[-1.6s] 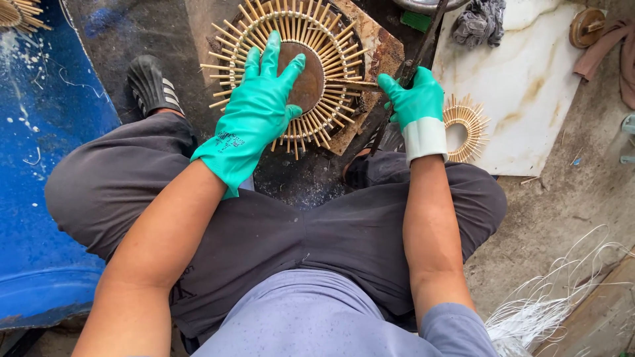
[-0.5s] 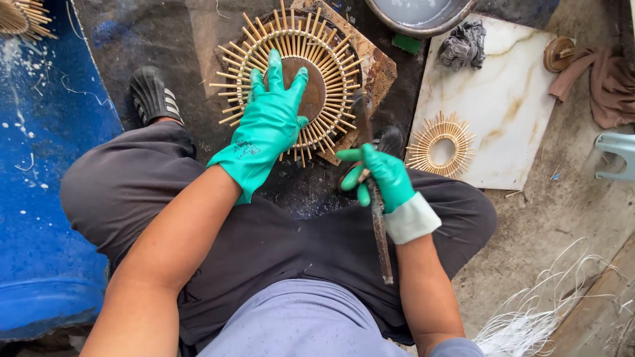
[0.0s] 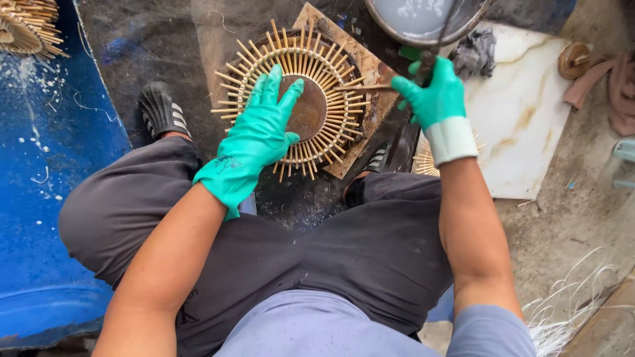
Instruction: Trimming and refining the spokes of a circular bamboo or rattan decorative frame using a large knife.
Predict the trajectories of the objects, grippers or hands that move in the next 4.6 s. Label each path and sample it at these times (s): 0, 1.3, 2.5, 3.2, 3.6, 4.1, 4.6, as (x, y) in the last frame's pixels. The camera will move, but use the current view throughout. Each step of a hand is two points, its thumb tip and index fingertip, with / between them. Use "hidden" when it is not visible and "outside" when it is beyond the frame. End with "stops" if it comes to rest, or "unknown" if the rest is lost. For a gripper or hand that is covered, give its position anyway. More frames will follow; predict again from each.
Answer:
large rattan sunburst frame with wooden center: (295, 104) (296, 104) (296, 113) (295, 85) (291, 85) (277, 97) (320, 199)
long dark metal knife: (425, 71) (404, 75) hidden (352, 127) stops
short flat bamboo stick: (365, 88) hidden hidden (361, 118) stops
left hand: (296, 140)/(298, 80) (299, 136)/(293, 85) (300, 132)/(259, 68) (227, 69)/(214, 55) (237, 85)/(216, 72) (232, 89)/(210, 68) (453, 158)/(469, 99)
right hand: (398, 79)/(420, 68) (381, 82)/(399, 82) (306, 58)/(338, 58) outside/(404, 22) (324, 114)/(347, 125) (324, 85)/(347, 92) (299, 100)/(261, 117)

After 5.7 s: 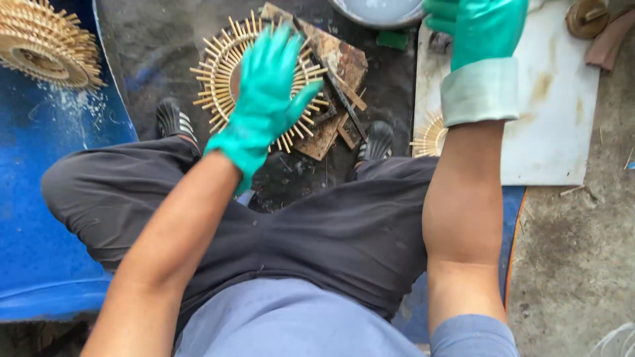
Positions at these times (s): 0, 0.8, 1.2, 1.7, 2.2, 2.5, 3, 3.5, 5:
large rattan sunburst frame with wooden center: (258, 81) (280, 71) (254, 80) (261, 87) (267, 101) (256, 100) (260, 93) (258, 88) (266, 105)
long dark metal knife: (335, 89) (335, 89) (335, 89) (335, 89) (341, 87) (344, 86) (348, 84) (357, 80) (373, 88)
left hand: (321, 86)/(300, 32) (279, 75)/(273, 72) (193, 64)/(203, 62) (223, 99)/(237, 94) (199, 115)/(214, 111) (292, 117)/(263, 66) (296, 123)/(293, 87) (293, 121)/(273, 71) (279, 112)/(279, 83)
right hand: outside/(441, 2) outside/(436, 5) (348, 57)/(344, 54) (327, 76)/(338, 74) (326, 93)/(354, 80) (318, 96)/(349, 79) (354, 103)/(376, 102) (369, 108)/(373, 101) (378, 110)/(367, 93)

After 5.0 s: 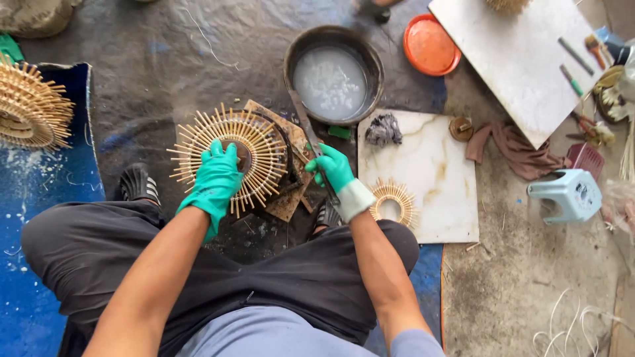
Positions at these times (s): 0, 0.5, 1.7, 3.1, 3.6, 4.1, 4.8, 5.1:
large rattan sunburst frame with wooden center: (231, 159) (227, 158) (234, 155) (240, 151) stops
long dark metal knife: (313, 144) (362, 150) (324, 208) (310, 207) stops
left hand: (236, 165)/(235, 143) (240, 161)/(228, 148) (247, 172)/(238, 137) (245, 170)/(255, 141) (252, 167)/(259, 143) (250, 167)/(255, 135) (252, 172)/(262, 141) (255, 164)/(259, 137)
right hand: (317, 160)/(308, 148) (366, 162)/(362, 140) (320, 185)/(318, 172) (304, 186)/(295, 185) (304, 186)/(298, 184) (309, 188)/(302, 185) stops

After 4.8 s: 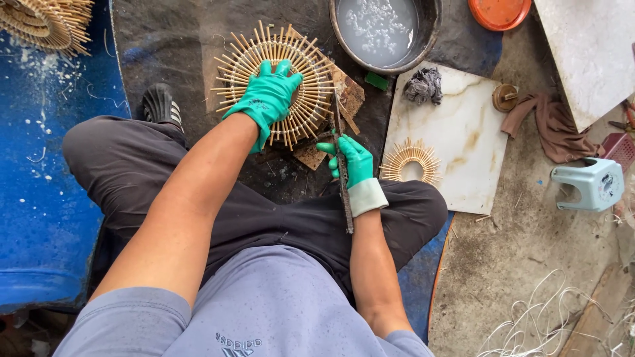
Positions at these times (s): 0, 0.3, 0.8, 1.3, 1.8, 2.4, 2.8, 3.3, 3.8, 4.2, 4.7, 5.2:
long dark metal knife: (341, 162) (338, 163) (339, 163) (339, 161) (336, 163) (340, 159) (339, 162) (341, 158) (337, 160) (339, 161) (328, 159) (337, 156)
left hand: (282, 113)/(299, 79) (286, 105)/(296, 74) (282, 107)/(294, 73) (286, 105)/(299, 79) (288, 106)/(297, 81) (288, 107)/(299, 70) (297, 110)/(299, 77) (291, 101)/(298, 82) (293, 110)/(302, 70) (295, 108)/(300, 73) (294, 109)/(297, 63) (298, 108)/(300, 72)

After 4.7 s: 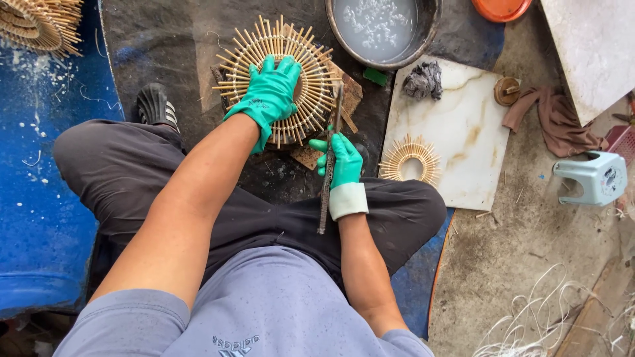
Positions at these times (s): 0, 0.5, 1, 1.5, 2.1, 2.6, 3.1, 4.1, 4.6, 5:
long dark metal knife: (329, 161) (339, 158) (337, 163) (342, 163) (339, 162) (341, 161) stops
right hand: (337, 136)/(330, 130) (344, 135)/(336, 131) (339, 139)/(327, 133) (350, 139)/(340, 134) stops

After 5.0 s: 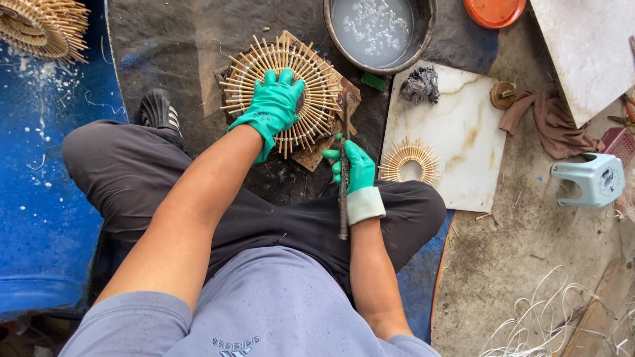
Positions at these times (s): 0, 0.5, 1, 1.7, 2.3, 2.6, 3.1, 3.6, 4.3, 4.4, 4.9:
left hand: (293, 120)/(301, 82) (294, 117)/(299, 76) (298, 118)/(297, 74) (298, 117)/(300, 87) (298, 118)/(300, 85) (298, 121)/(298, 77) (299, 119)/(299, 80) (296, 122)/(301, 85) (294, 121)/(290, 75) (293, 121)/(290, 76) (294, 118)/(292, 85)

